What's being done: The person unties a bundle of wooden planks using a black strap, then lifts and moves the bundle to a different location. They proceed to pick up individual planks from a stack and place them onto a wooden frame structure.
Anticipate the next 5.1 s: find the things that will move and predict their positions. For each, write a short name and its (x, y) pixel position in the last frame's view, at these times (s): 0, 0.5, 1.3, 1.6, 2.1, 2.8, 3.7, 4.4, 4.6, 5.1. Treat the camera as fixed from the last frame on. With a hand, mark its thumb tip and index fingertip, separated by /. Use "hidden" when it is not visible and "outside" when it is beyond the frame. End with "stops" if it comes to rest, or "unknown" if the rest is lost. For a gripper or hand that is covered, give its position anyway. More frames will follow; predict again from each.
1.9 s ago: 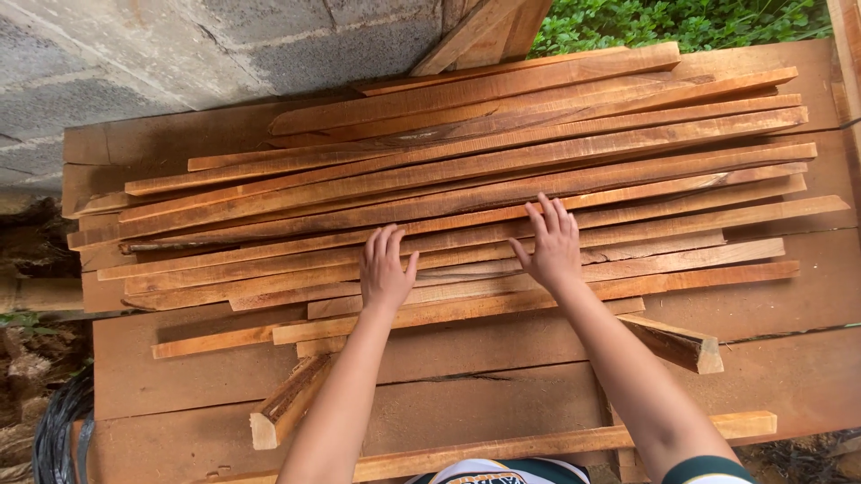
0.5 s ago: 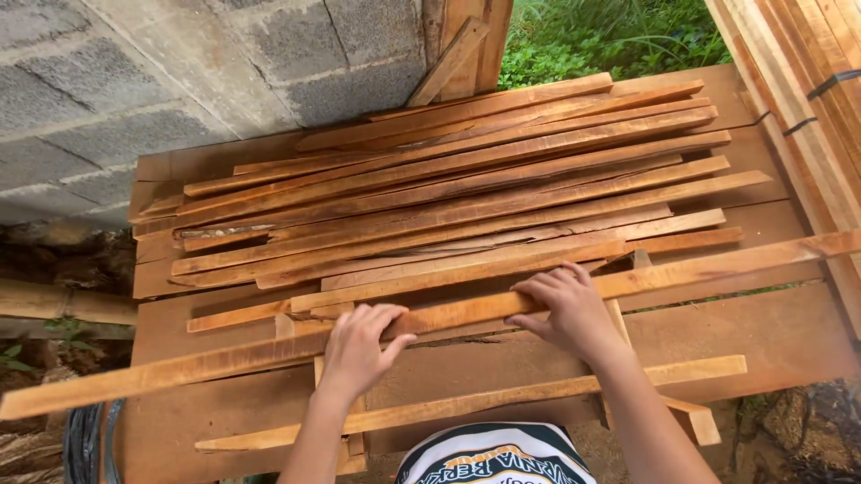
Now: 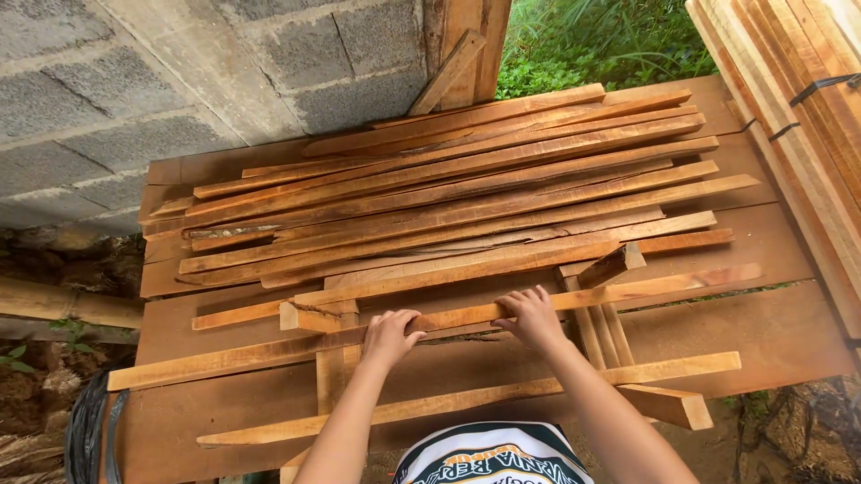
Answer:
long orange wooden plank with a rounded tip: (451, 319) (459, 329) (469, 373) stops
left hand: (420, 335)/(418, 316) (423, 348)/(418, 329) (436, 397)/(426, 373) (438, 396)/(426, 373) (436, 394)/(430, 373) (437, 392)/(427, 373) (440, 394)/(430, 369) (436, 394)/(424, 373) stops
right hand: (496, 323)/(498, 301) (493, 330)/(497, 316) (483, 374)/(494, 365) (479, 377)/(497, 365) (483, 376)/(485, 361) (476, 378)/(488, 365) (476, 379)/(483, 360) (465, 378)/(487, 366) (465, 373)/(488, 365) (464, 381)/(489, 367)

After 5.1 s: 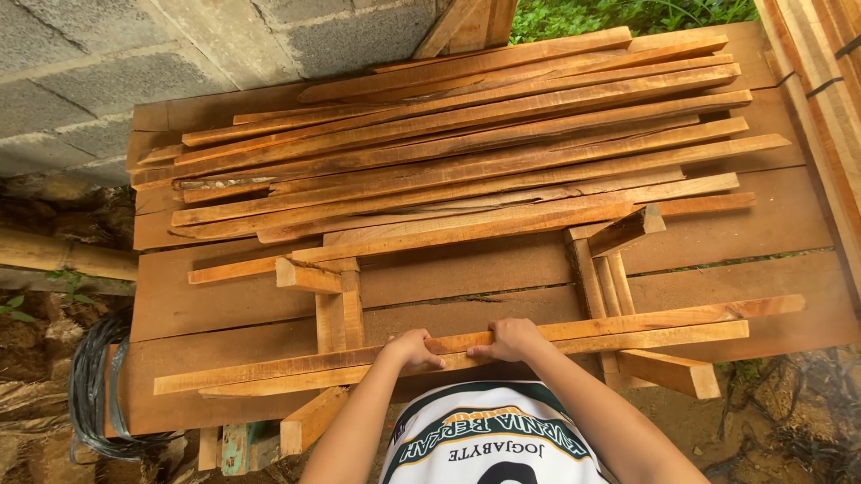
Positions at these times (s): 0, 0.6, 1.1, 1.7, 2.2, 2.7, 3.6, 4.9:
extra-long saw-marked wooden plank: (457, 120) (457, 120) (457, 120) (457, 120) (449, 115) (448, 126) (453, 173) (462, 285)
left hand: (442, 368)/(428, 348) (441, 370)/(426, 358) (434, 369)/(425, 365) (434, 174)/(425, 167) (408, 138)/(393, 125) (406, 140)/(387, 128) (401, 199)/(387, 191) (426, 301)/(419, 284)
right hand: (468, 353)/(494, 339) (467, 357)/(503, 342) (461, 353)/(493, 339) (479, 155)/(488, 142) (483, 125)/(494, 101) (474, 131)/(493, 112) (498, 182)/(513, 150) (494, 291)/(500, 271)

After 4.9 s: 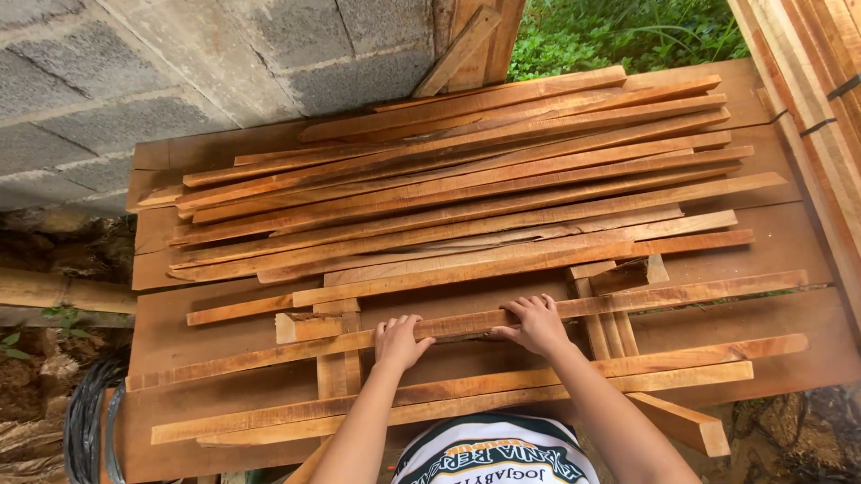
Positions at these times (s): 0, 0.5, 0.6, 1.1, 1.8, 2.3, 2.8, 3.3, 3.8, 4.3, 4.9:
extra-long saw-marked wooden plank: (464, 324) (475, 366) (475, 366) (490, 362) (489, 362) (491, 363) (490, 400) stops
left hand: (428, 341)/(421, 323) (451, 394)/(423, 350) (449, 396)/(427, 356) (443, 408)/(444, 388) (444, 406)/(446, 386) (451, 410)/(448, 391) (443, 417)/(434, 402) (436, 416)/(432, 394) (437, 413)/(438, 389) (448, 414)/(451, 390) (442, 398)/(445, 381)
right hand: (497, 331)/(503, 310) (505, 368)/(519, 348) (501, 366)/(516, 347) (480, 371)/(497, 350) (475, 367)/(488, 344) (478, 374)/(492, 353) (503, 412)/(506, 396) (491, 409)/(487, 387) (495, 407)/(490, 385) (468, 382)/(480, 375) (462, 375)/(488, 378)

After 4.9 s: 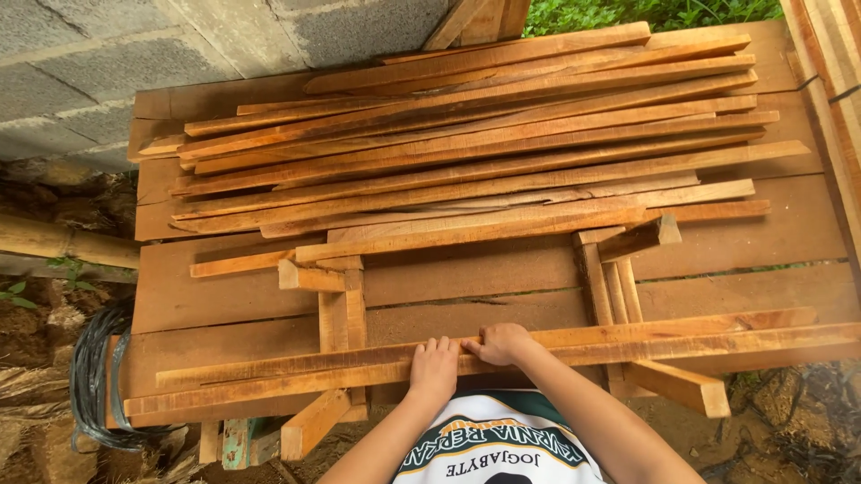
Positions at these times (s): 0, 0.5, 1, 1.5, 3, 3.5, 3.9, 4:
thin brown wooden plank with a dark tapered end: (475, 152) (475, 152) (475, 152) (476, 185) (480, 307) (483, 335) (493, 323) (492, 322)
left hand: (445, 365)/(449, 349) (457, 388)/(452, 364) (440, 165)/(432, 155) (410, 207)/(411, 188) (422, 320)/(412, 304) (462, 389)/(443, 349) (441, 382)/(443, 351) (440, 381)/(443, 350)
right hand: (466, 342)/(492, 347) (467, 353)/(480, 341) (478, 159)/(491, 126) (492, 194)/(496, 172) (492, 307)/(498, 299) (488, 343)/(506, 331) (489, 332)/(505, 317) (488, 330)/(503, 315)

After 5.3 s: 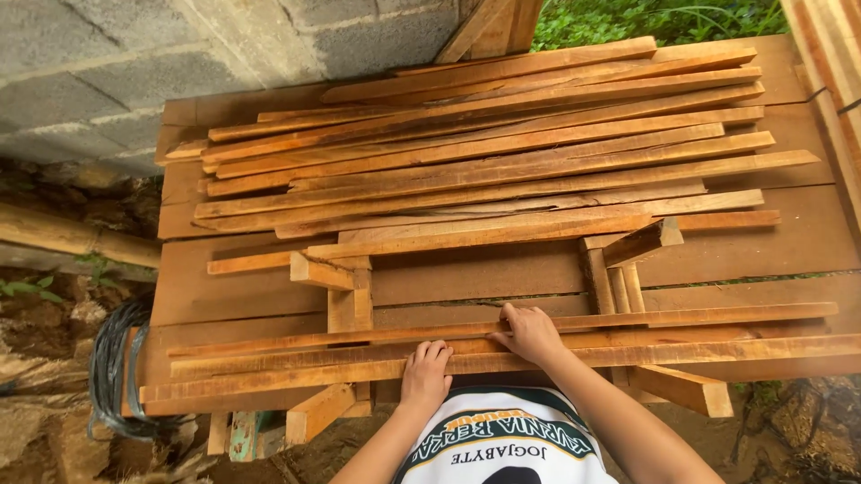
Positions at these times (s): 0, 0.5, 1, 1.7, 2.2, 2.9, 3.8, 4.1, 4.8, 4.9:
extra-long saw-marked wooden plank: (500, 363) (500, 363) (500, 363) (500, 363) (500, 363) (501, 367) (490, 338) (489, 325) (483, 291) (483, 291)
left hand: (445, 375)/(450, 350) (447, 376)/(450, 350) (447, 376)/(450, 350) (453, 378)/(450, 351) (452, 378)/(452, 352) (476, 383)/(449, 322) (459, 353)/(454, 339) (464, 329)/(455, 320) (457, 266)/(451, 275) (461, 229)/(460, 234)
right hand: (490, 335)/(508, 319) (489, 333)/(502, 320) (476, 337)/(507, 329) (477, 338)/(510, 333) (475, 341)/(509, 334) (477, 344)/(510, 340) (481, 330)/(494, 316) (502, 336)/(508, 326) (479, 245)/(489, 253) (485, 200)/(487, 202)

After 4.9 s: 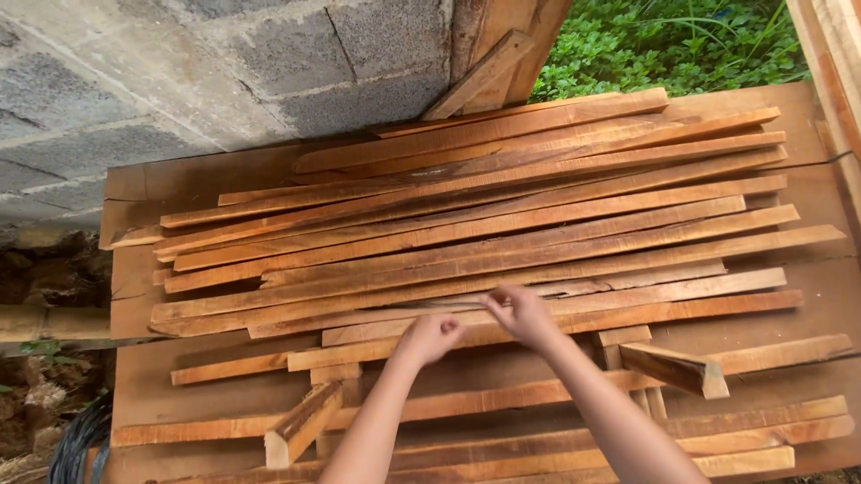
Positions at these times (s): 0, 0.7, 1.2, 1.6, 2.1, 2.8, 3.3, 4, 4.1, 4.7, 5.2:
long wooden plank with a dark middle patch: (470, 184) (471, 189) (477, 229) (478, 290) (494, 368) (502, 468) outside outside outside (504, 419) (492, 400)
left hand: (461, 334)/(459, 333) (416, 220)/(396, 197) (424, 257)/(401, 230) (415, 312)/(406, 293) (421, 396)/(403, 362) outside/(429, 463) outside/(429, 481) outside/(431, 480) outside/(434, 481) (429, 438)/(425, 413) (426, 400)/(416, 386)
right hand: (487, 301)/(489, 301) (497, 200)/(515, 173) (497, 238)/(517, 217) (520, 300)/(526, 272) (565, 384)/(578, 357) (545, 481)/(546, 457) outside/(549, 471) outside/(549, 472) outside/(548, 474) (538, 438)/(537, 410) (523, 405)/(523, 378)

